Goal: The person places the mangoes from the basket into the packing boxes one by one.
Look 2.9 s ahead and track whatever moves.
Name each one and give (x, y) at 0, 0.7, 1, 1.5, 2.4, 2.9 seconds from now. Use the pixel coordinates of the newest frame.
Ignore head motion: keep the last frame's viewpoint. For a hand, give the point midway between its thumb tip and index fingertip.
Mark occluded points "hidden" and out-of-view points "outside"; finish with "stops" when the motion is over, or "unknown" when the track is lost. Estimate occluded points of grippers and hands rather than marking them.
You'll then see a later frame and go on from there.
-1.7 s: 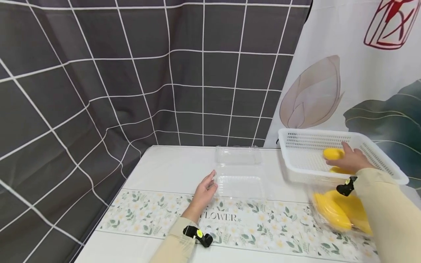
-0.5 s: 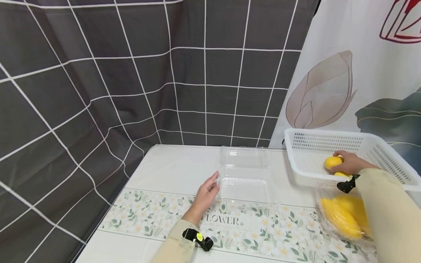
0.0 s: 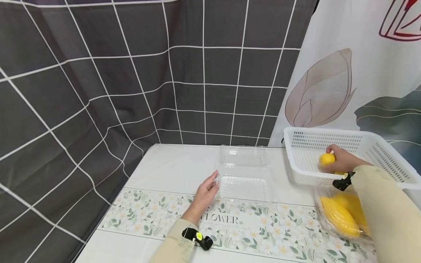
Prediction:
small yellow mango: (328, 159) (318, 146) (303, 141) (256, 160) (226, 191) (227, 191)
right hand: (329, 163) (320, 149) (305, 145) (259, 161) (224, 190) (226, 186)

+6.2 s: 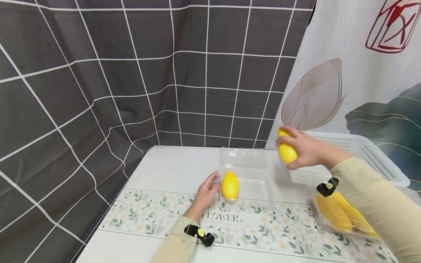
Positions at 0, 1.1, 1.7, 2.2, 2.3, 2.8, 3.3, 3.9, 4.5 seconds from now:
large yellow mango: (287, 148) (252, 190) (253, 191) (247, 190) stops
left hand: (221, 178) (221, 178) (221, 178) (215, 178) (212, 178) (211, 170) (206, 165) (208, 161) (204, 155)
right hand: (286, 157) (254, 196) (245, 185) (269, 162) (269, 166) (265, 168) (267, 163) (273, 157) (275, 161)

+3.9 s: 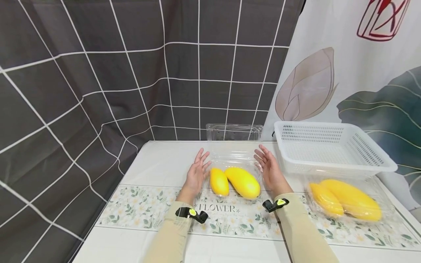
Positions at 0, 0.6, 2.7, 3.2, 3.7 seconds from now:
small yellow mango: (219, 182) (219, 182) (215, 170) (214, 165) (214, 165)
large yellow mango: (243, 183) (243, 183) (236, 169) (235, 163) (235, 163)
clear plastic clamshell box: (235, 173) (234, 174) (229, 167) (227, 161) (227, 161)
left hand: (203, 155) (199, 149) (204, 164) (204, 167) unknown
right hand: (267, 149) (270, 152) (258, 168) (257, 166) unknown

